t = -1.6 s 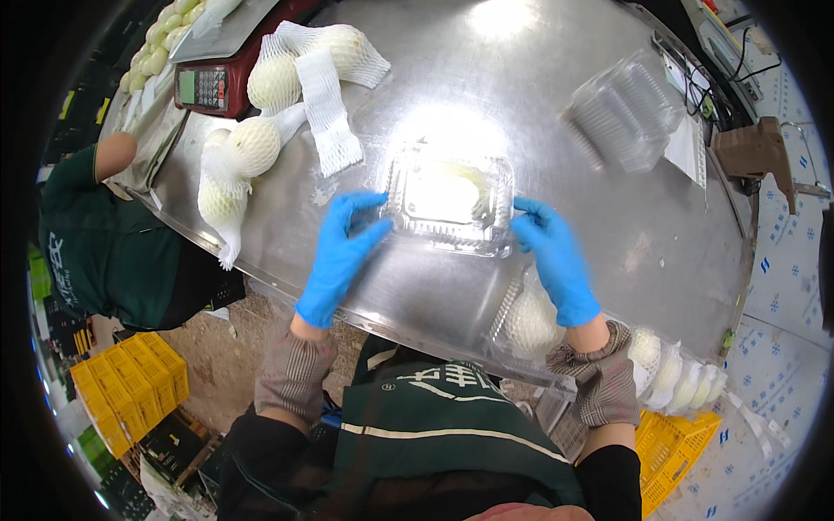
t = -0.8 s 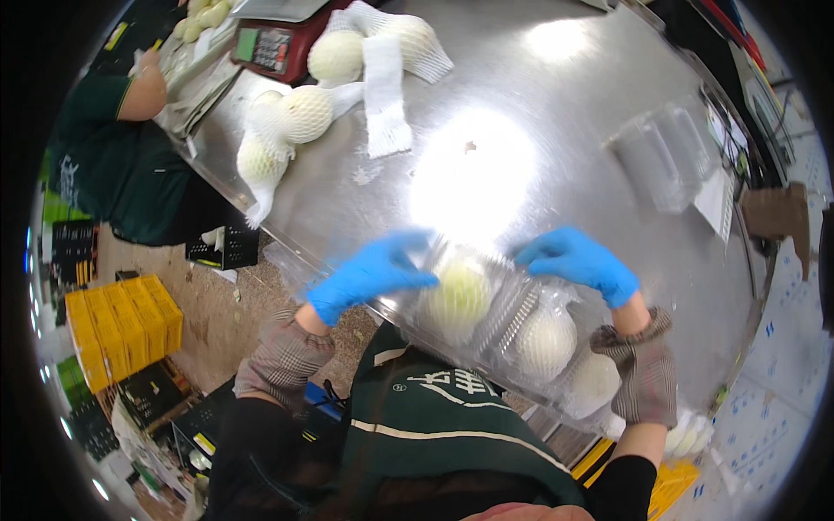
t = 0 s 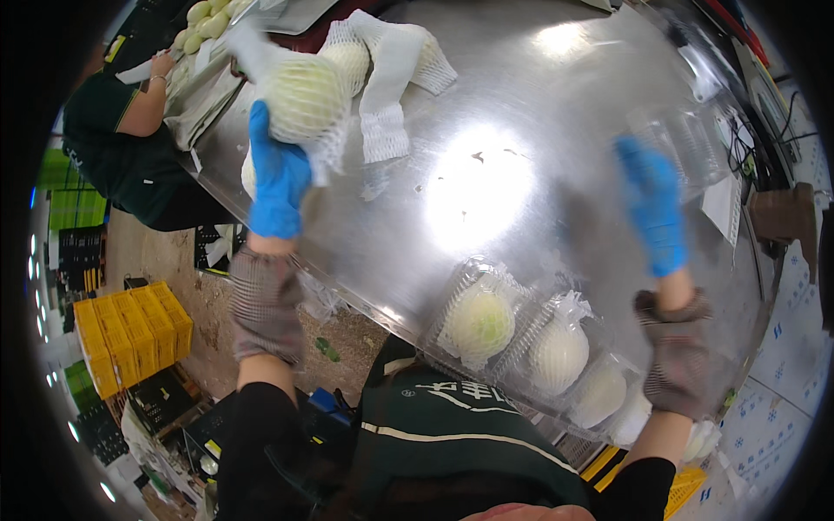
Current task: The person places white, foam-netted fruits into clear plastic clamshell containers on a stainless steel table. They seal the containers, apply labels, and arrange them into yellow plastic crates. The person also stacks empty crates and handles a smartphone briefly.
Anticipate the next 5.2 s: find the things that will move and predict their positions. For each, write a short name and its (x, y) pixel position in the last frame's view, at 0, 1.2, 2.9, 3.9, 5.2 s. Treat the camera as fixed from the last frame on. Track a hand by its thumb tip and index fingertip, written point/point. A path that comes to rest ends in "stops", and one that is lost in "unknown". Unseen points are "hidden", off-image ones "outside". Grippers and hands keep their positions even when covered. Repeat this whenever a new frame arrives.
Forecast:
white foam-netted fruit: (304, 99) (497, 188) (414, 267) stops
clear plastic clamshell container: hidden (491, 193) (408, 277) stops
white foam-netted fruit: hidden hidden (518, 182) (548, 167) (717, 317)
clear plastic clamshell container: hidden hidden (514, 168) (543, 172) (713, 317)
white foam-netted fruit: (414, 53) (414, 53) (414, 53) (414, 53) (499, 76)
left hand: (280, 97)/(300, 76) (430, 225)/(429, 219) (488, 116)/(444, 86) (491, 195)/(484, 189) (414, 50)/(478, 58)
right hand: (627, 169)/(623, 147) (539, 235)/(537, 227) (560, 209)/(575, 173) (581, 226)/(581, 224) (589, 186)/(588, 177)

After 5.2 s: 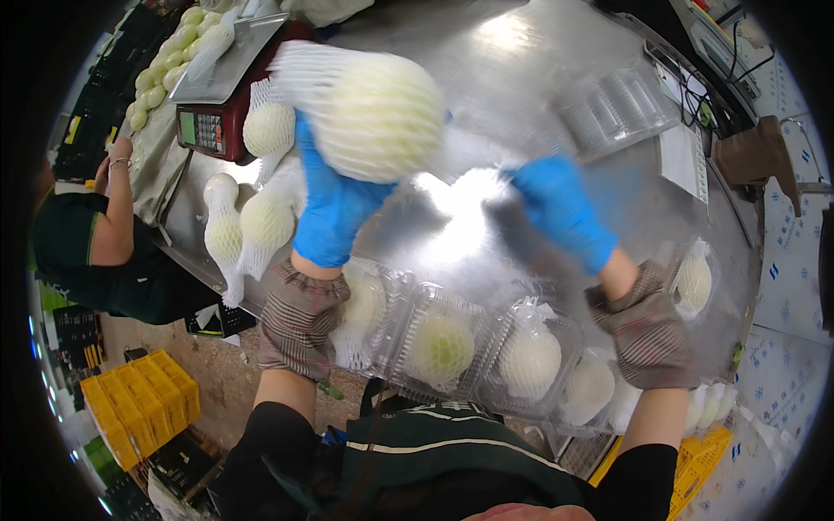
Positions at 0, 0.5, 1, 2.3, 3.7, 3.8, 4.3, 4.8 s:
white foam-netted fruit: (693, 280) (693, 280) (693, 280) (736, 343) (738, 358) stops
clear plastic clamshell container: (688, 281) (688, 281) (688, 281) (734, 346) (738, 360) stops
white foam-netted fruit: (375, 115) (496, 197) (488, 192) (700, 287) (728, 348) stops
clear plastic clamshell container: hidden (494, 169) (484, 193) (698, 288) (726, 350) stops
stack of empty clear clamshells: (615, 111) (615, 111) (615, 111) (615, 111) (583, 107) (582, 105) (575, 111) (565, 113)
left hand: (305, 107)/(377, 91) (513, 207)/(476, 136) (434, 184)/(443, 160) (684, 293)/(676, 257) (318, 186)/(294, 153) (391, 168)/(384, 132) (554, 261)/(572, 226) (527, 278)/(545, 236)
right hand: (521, 187)/(518, 178) (533, 229)/(544, 201) (545, 206)/(539, 225) (711, 319)/(727, 299) (588, 157)/(588, 157) (591, 163)/(588, 162) (609, 180)/(610, 161) (647, 101)/(640, 100)

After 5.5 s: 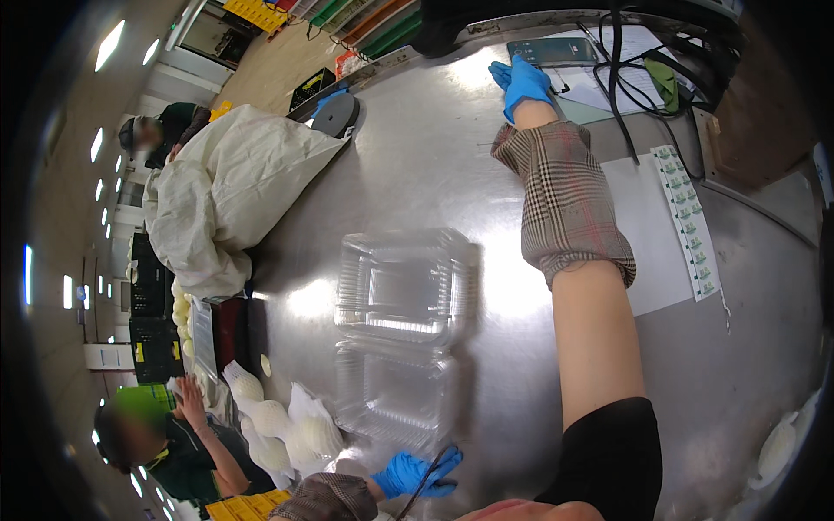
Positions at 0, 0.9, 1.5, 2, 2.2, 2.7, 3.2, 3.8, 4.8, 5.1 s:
stack of empty clear clamshells: (397, 336) (397, 336) (397, 336) (397, 336) (397, 336) (397, 336) (397, 336) (416, 329) (406, 302) (406, 302)
smartphone: (553, 52) (374, 499) outside outside outside outside outside stops
pair of fruits in white foam net: hidden (310, 443) (310, 443) (310, 443) (310, 443) (310, 443) (310, 443) (310, 443) (312, 439) (314, 426)
left hand: (450, 483)/(458, 460) outside/(376, 520) outside outside outside outside outside (300, 482)/(295, 462) (324, 446)/(288, 405) (322, 446)/(294, 406)
right hand: (519, 59)/(512, 63) outside outside outside outside outside outside (489, 387)/(479, 370) (332, 482)/(321, 447) (331, 431)/(316, 388)

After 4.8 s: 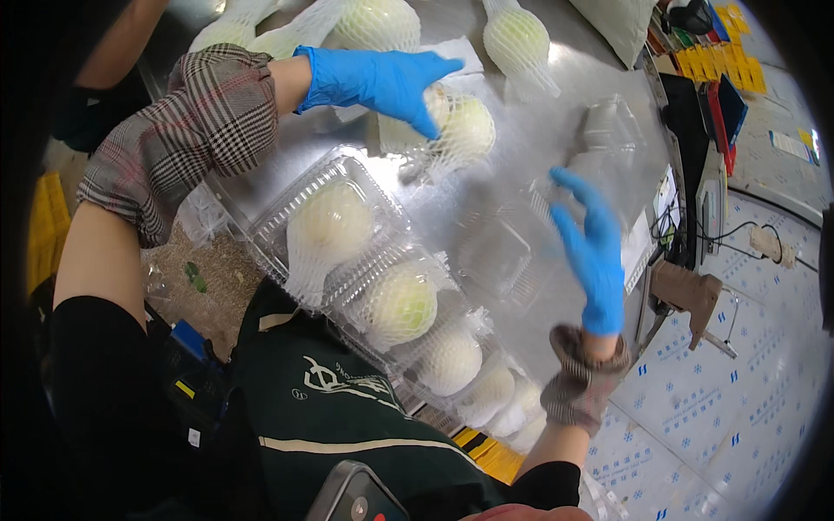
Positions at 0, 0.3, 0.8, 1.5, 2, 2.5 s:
pair of fruits in white foam net: (453, 128) (458, 115) (529, 281) (519, 257) (561, 303) (570, 392)
clear plastic clamshell container: (511, 247) (511, 247) (511, 247) (552, 290) (587, 342) (584, 408)
left hand: (423, 140)/(478, 70) (415, 138)/(461, 72) (506, 274)/(550, 252) (475, 250)/(478, 227) (555, 282)/(550, 255) (546, 390)/(544, 379)
right hand: (542, 221)/(555, 178) (459, 139)/(488, 94) (518, 296)/(567, 275) (526, 316)/(518, 307) (571, 338)/(576, 332) (586, 393)/(593, 384)

